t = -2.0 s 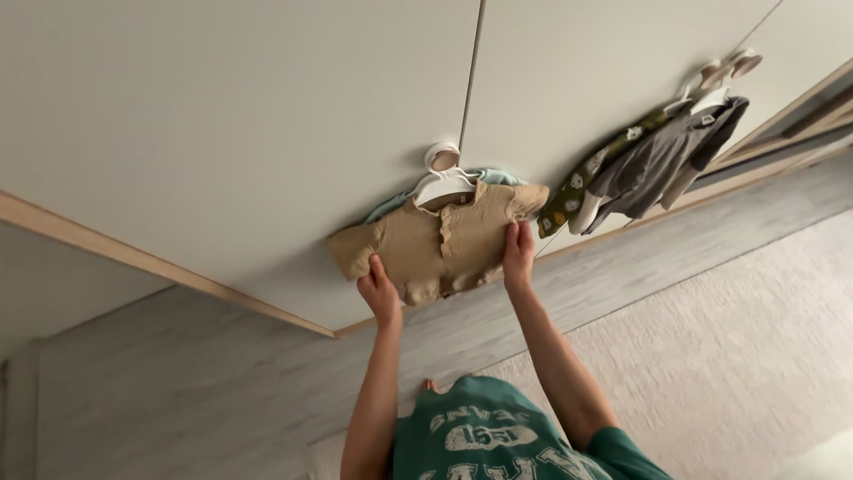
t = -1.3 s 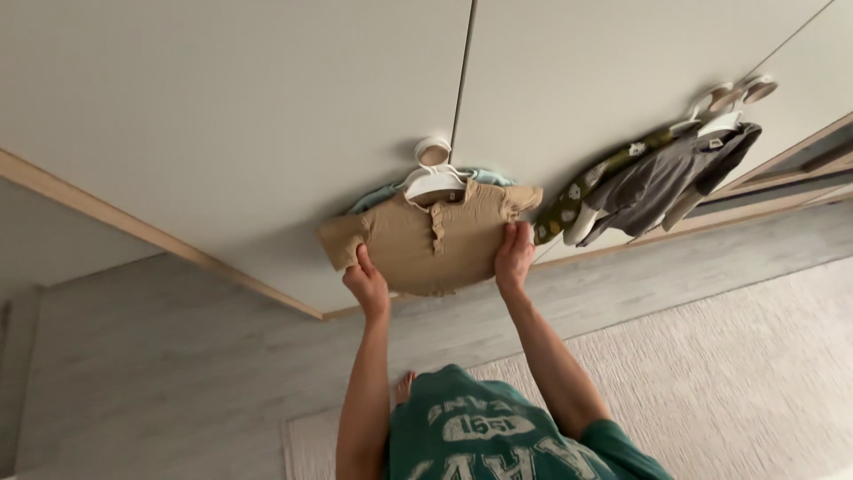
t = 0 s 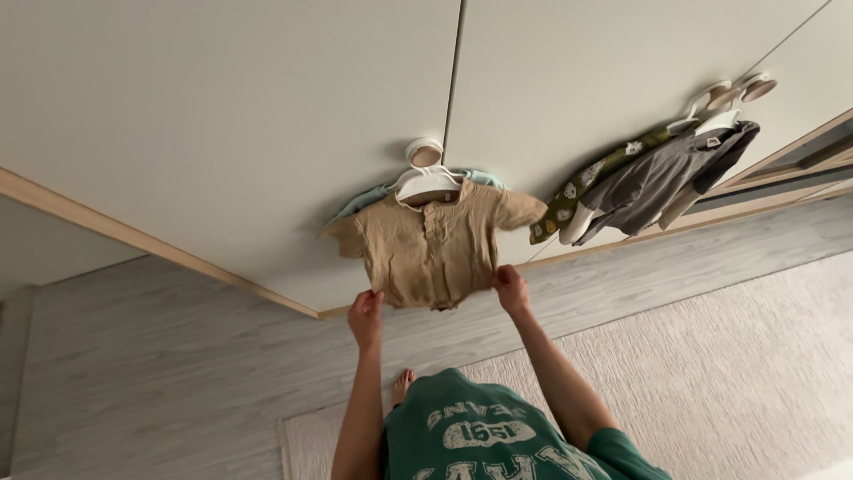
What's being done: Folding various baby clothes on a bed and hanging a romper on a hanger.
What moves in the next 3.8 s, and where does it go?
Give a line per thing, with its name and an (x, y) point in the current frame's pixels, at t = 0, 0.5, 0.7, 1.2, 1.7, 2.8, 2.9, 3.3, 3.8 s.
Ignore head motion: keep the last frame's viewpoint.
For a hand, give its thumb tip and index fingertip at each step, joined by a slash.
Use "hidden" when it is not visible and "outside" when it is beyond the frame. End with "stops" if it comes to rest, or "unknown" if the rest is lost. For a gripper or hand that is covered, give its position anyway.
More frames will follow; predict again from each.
tan baby romper: (431, 245) (405, 192) (405, 192) (405, 192) hidden hidden hidden hidden hidden
left hand: (380, 292)/(376, 294) (379, 284)/(352, 266) (361, 278)/(327, 261) (176, 341)/(130, 363) outside outside outside outside outside
right hand: (491, 278)/(497, 274) (441, 269)/(449, 254) (400, 257)/(408, 237) (163, 304)/(148, 291) outside outside outside outside outside

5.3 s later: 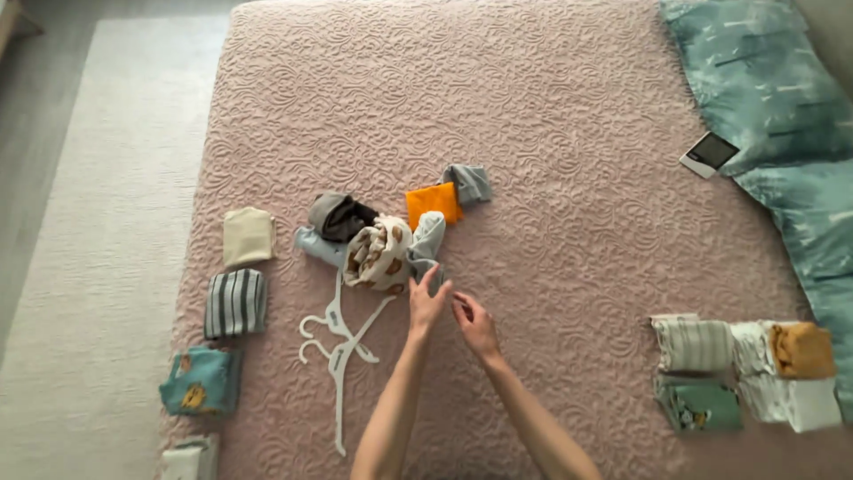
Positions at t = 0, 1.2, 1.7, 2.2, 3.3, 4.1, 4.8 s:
light grey baby pants: (428, 245) (485, 361) (469, 384) (480, 394) (491, 392) (496, 416) (500, 408)
left hand: (448, 283)/(435, 263) (432, 384)/(436, 368) (468, 390)/(464, 370) (447, 377)/(453, 371) (436, 364)/(436, 370) (455, 404)/(470, 393) (477, 400)/(450, 399)
right hand: (455, 304)/(456, 293) (506, 365)/(506, 342) (470, 418)/(484, 396) (538, 378)/(531, 368) (563, 379)/(555, 384) (542, 413)/(542, 399) (560, 391)/(564, 387)

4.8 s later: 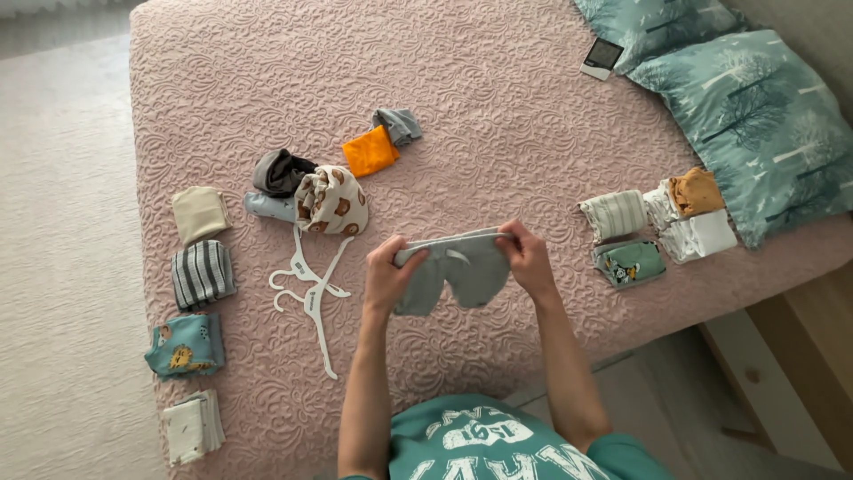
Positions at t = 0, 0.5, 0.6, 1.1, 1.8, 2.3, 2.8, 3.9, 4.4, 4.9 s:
left hand: (425, 252)/(405, 258) (418, 257)/(410, 243) (418, 258)/(414, 251) (418, 254)/(417, 254) (430, 260)/(420, 258) (436, 239)/(434, 251) (430, 243)/(427, 245) (468, 269)/(461, 246) (462, 259)/(458, 244) (461, 249)/(455, 243)
right hand: (495, 240)/(498, 235) (495, 244)/(497, 234) (497, 246)/(498, 240) (480, 255)/(484, 241) (480, 249)/(480, 244) (466, 237)/(479, 245) (483, 243)/(495, 245) (468, 250)/(473, 241) (467, 247)/(480, 228) (467, 250)/(474, 230)

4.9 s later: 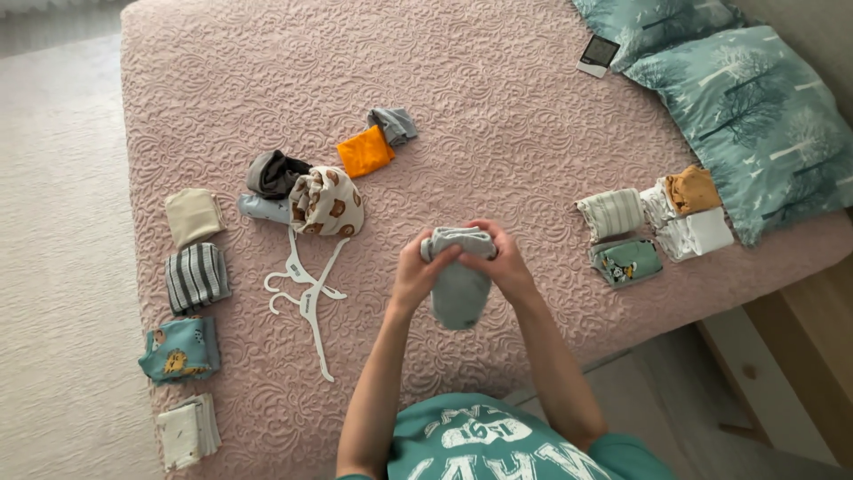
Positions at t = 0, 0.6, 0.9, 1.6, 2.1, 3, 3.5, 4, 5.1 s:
light grey baby pants: (460, 276) (481, 255) (487, 254) (490, 244) (483, 240) (466, 261) (462, 231) (466, 210) (437, 262)
left hand: (457, 249)/(451, 243) (434, 247)/(450, 256) (445, 250)/(459, 258) (445, 255)/(440, 251) (432, 250)/(429, 248) (463, 246)/(459, 235) (446, 239)/(445, 224) (454, 216)/(454, 198) (411, 290)/(405, 284)
right hand: (463, 250)/(470, 229) (515, 229)/(513, 214) (525, 228)/(524, 211) (530, 217)/(533, 205) (529, 215)/(530, 208) (477, 243)/(478, 229) (478, 239)/(478, 227) (479, 213)/(477, 197) (419, 309)/(421, 289)

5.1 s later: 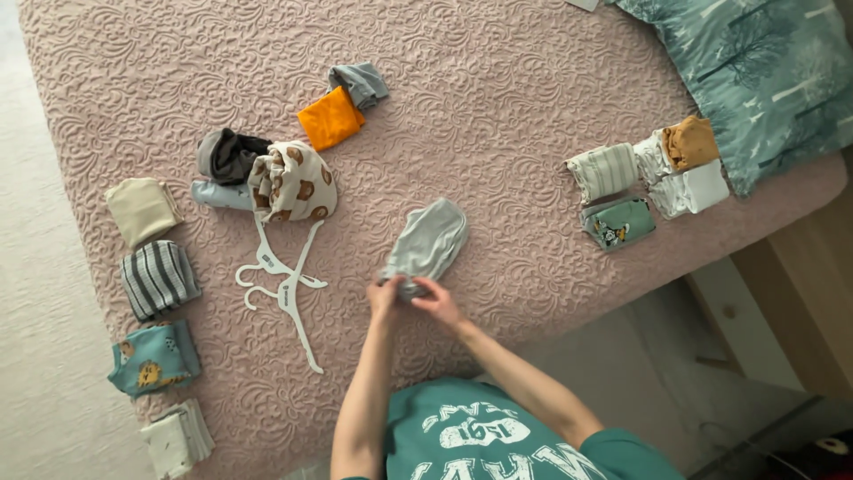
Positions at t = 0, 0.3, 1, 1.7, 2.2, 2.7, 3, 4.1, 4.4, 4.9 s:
light grey baby pants: (426, 245) (408, 256) (411, 260) (413, 264) (413, 266) (412, 264) (416, 266) (414, 266) stops
left hand: (401, 276)/(394, 269) (371, 278)/(347, 281) (390, 284)/(370, 290) (386, 287)/(376, 289) (389, 299)/(379, 293) (364, 275)/(379, 284) (365, 266)/(388, 267) (388, 287)/(378, 277) (384, 282)/(368, 284) (396, 293)/(381, 289)
right hand: (412, 299)/(412, 277) (422, 291)/(420, 277) (450, 267)/(445, 252) (454, 262)/(459, 258) (449, 254)/(459, 248) (446, 251)/(450, 245) (444, 245)/(444, 243) (446, 232)/(446, 232) (448, 241)/(455, 228) (450, 253)/(460, 248)

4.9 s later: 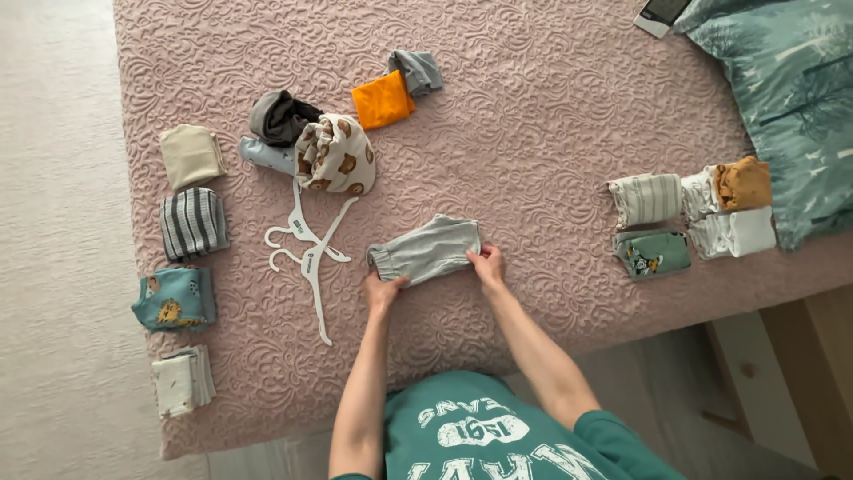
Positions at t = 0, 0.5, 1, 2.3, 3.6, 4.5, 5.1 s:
light grey baby pants: (426, 249) (426, 247) (430, 243) (430, 235) (430, 235) (443, 242) (435, 256)
left hand: (408, 277)/(393, 272) (409, 278)/(381, 267) (410, 258)/(415, 249) (429, 255)/(408, 216) (408, 241)/(395, 219) (402, 251)/(401, 258) (399, 266)/(388, 270)
right hand: (467, 249)/(478, 247) (468, 252)/(476, 254) (454, 223)/(448, 215) (432, 244)/(444, 206) (442, 251)/(458, 213) (413, 275)/(415, 251) (421, 299)/(423, 280)

